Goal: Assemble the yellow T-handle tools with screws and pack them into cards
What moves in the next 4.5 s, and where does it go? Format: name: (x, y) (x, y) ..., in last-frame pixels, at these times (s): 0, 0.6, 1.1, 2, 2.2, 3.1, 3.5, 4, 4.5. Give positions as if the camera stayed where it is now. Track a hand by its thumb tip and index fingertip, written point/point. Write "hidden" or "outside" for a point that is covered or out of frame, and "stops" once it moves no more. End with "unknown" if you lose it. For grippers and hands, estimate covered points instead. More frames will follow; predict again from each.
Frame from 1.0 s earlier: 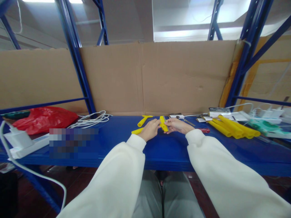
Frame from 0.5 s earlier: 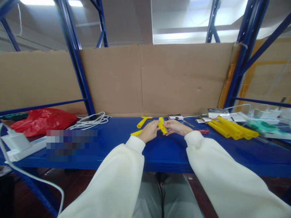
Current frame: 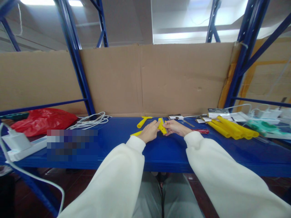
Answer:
yellow T-handle scraper: (152, 129) (151, 129) (151, 130) (145, 131) (145, 130) (145, 130) (152, 116) (153, 135) (154, 135)
left hand: (157, 129)/(161, 122) (156, 128)/(160, 122) (156, 130)/(159, 129) (155, 127)/(158, 124) (154, 127)/(157, 125) (155, 127)/(158, 125) (156, 112)/(157, 112) (158, 127)/(160, 125) (160, 129)/(163, 127)

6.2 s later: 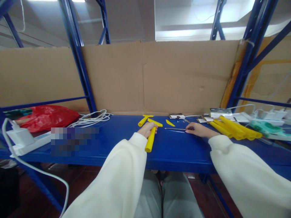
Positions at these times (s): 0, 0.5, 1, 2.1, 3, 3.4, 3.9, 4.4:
red-handled screwdriver: (186, 129) (187, 130) (188, 129) (188, 129) (186, 123) (184, 124) stops
right hand: (186, 130)/(185, 131) (189, 132)/(190, 130) (189, 131)/(190, 131) (189, 130)/(191, 130) (188, 125)/(190, 125) (186, 125)/(188, 125) stops

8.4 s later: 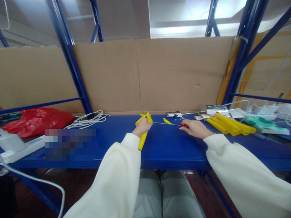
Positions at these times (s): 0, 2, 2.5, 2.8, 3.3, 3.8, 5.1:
red-handled screwdriver: (177, 125) (177, 126) (177, 126) (177, 126) (177, 127) (177, 127) (185, 127)
right hand: (181, 126)/(182, 127) (181, 128)/(182, 127) (180, 128)/(181, 127) (180, 128)/(181, 128) (180, 130)/(181, 127) (181, 128)/(181, 127) (188, 127)/(188, 128)

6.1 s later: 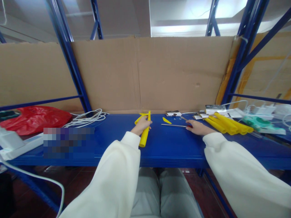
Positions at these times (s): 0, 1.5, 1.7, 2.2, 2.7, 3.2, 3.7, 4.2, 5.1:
left hand: (152, 122)/(151, 119) (151, 129)/(156, 124) (152, 128)/(156, 124) stops
right hand: (186, 127)/(184, 123) (178, 121)/(173, 120) (178, 121)/(173, 120) (180, 122)/(178, 123) (178, 123)/(178, 123) (177, 121)/(176, 123) (161, 122)/(161, 124) (163, 123)/(159, 125) (164, 125)/(157, 126)

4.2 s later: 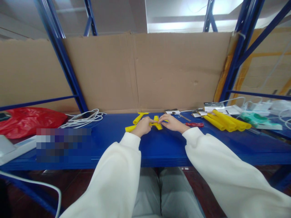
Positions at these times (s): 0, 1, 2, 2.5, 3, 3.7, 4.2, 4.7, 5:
left hand: (150, 126)/(156, 122) (150, 125)/(156, 121) (151, 123)/(156, 116) (152, 124)/(158, 119) (153, 125)/(159, 120) (153, 123)/(159, 118) (154, 116)/(152, 108) (153, 120)/(151, 114) (155, 123)/(154, 117)
right hand: (161, 122)/(157, 124) (163, 124)/(155, 125) (167, 118)/(159, 113) unknown

